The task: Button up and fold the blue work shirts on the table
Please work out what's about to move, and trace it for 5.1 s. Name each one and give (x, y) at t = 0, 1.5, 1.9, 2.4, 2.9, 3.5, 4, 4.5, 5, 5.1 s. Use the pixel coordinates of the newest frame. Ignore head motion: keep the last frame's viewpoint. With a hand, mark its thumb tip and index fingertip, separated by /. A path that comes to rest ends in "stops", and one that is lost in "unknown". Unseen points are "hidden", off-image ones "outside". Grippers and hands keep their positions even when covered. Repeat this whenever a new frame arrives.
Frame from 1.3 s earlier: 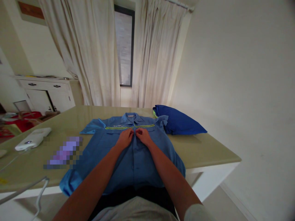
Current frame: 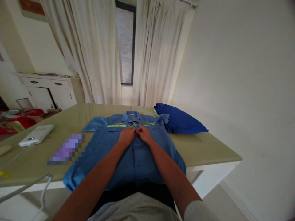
left hand: (135, 133)/(136, 132) (135, 144)/(136, 137) (134, 145)/(137, 138) (133, 144)/(134, 143) (132, 144)/(133, 144) (133, 145)/(134, 144) (133, 145)/(133, 144) (132, 146)/(133, 145) (132, 144)/(133, 142) (133, 143)/(133, 141)
right hand: (137, 132)/(136, 132) (137, 140)/(137, 140) (136, 142)/(136, 143) (136, 140)/(137, 143) (137, 143)/(136, 143) (137, 145)/(135, 144) (136, 145)/(135, 144) (135, 145)/(135, 144) (134, 141)/(135, 141) (134, 139)/(135, 141)

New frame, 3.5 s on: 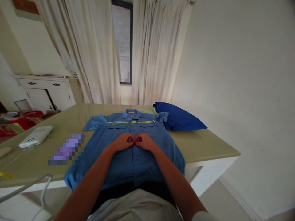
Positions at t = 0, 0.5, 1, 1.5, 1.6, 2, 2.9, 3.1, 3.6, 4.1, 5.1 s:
left hand: (133, 143)/(134, 142) (133, 143)/(133, 143) (132, 144)/(133, 144) (132, 143)/(133, 141) (133, 142)/(133, 140) (135, 138)/(136, 134) (136, 138)/(136, 139) (135, 135)/(136, 137) (133, 154)/(135, 156) (133, 155)/(135, 155) (130, 158)/(133, 158)
right hand: (137, 144)/(135, 142) (136, 143)/(135, 142) (135, 143)/(135, 143) (134, 139)/(135, 140) (134, 137)/(135, 139) (138, 134)/(137, 134) (134, 157)/(137, 155) (137, 155)/(138, 155) (139, 153)/(138, 155) (135, 155)/(137, 154) (136, 155)/(136, 156)

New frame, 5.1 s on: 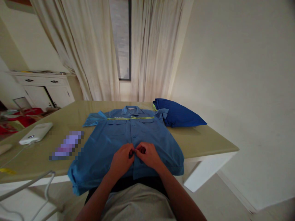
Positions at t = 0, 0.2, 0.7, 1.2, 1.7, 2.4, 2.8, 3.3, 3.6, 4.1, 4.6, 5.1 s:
left hand: (130, 154)/(133, 154) (131, 153)/(133, 154) (131, 154)/(135, 154) (134, 154)/(134, 155) (133, 153)/(133, 152) (135, 152)/(133, 152) (135, 145)/(134, 151) (135, 145)/(133, 151) (135, 144)/(134, 150) (135, 150)/(133, 151) (137, 153)/(135, 154) (130, 119)/(131, 120)
right hand: (135, 151)/(136, 152) (137, 149)/(137, 151) (138, 149)/(138, 152) (138, 149)/(138, 152) (137, 153)/(137, 152) (137, 147)/(138, 148) (138, 148)/(137, 147) (138, 149)/(137, 149) (139, 148)/(138, 147) (138, 147)/(139, 148) (140, 148)/(139, 150) (141, 136)/(141, 134)

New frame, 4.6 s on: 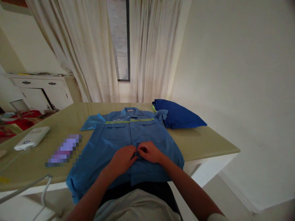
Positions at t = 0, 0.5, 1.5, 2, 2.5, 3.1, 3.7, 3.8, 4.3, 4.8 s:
light blue work shirt: (130, 144) (131, 142) (131, 131) (131, 136) (130, 137) (130, 140) (131, 133) (131, 137) (130, 140) (130, 142)
left hand: (136, 157)/(135, 158) (129, 121)/(130, 123) (115, 117)/(117, 115) (93, 121)/(97, 120) (90, 115)/(85, 118) (90, 119)/(84, 120) (108, 113)/(108, 115) (105, 115)/(103, 119) (107, 126)/(105, 127) (108, 118)/(106, 121)
right hand: (139, 152)/(139, 154) (140, 139)/(141, 136) (154, 116)/(152, 115) (140, 119)/(138, 115) (113, 128)/(110, 123) (105, 130)/(103, 125) (112, 116)/(112, 120) (113, 122)/(112, 120) (116, 122)/(118, 122) (129, 100)/(129, 100)

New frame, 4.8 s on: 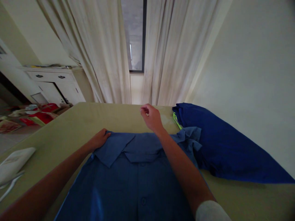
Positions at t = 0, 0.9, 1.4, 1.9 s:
light blue work shirt: (138, 175) (145, 172) stops
left hand: (111, 132)/(109, 135) (181, 145)/(177, 130) (179, 146)/(181, 141) (167, 128)/(168, 136)
right hand: (140, 111)/(140, 110) (201, 126)/(201, 128) (202, 130)/(201, 125) (179, 140)/(177, 134)

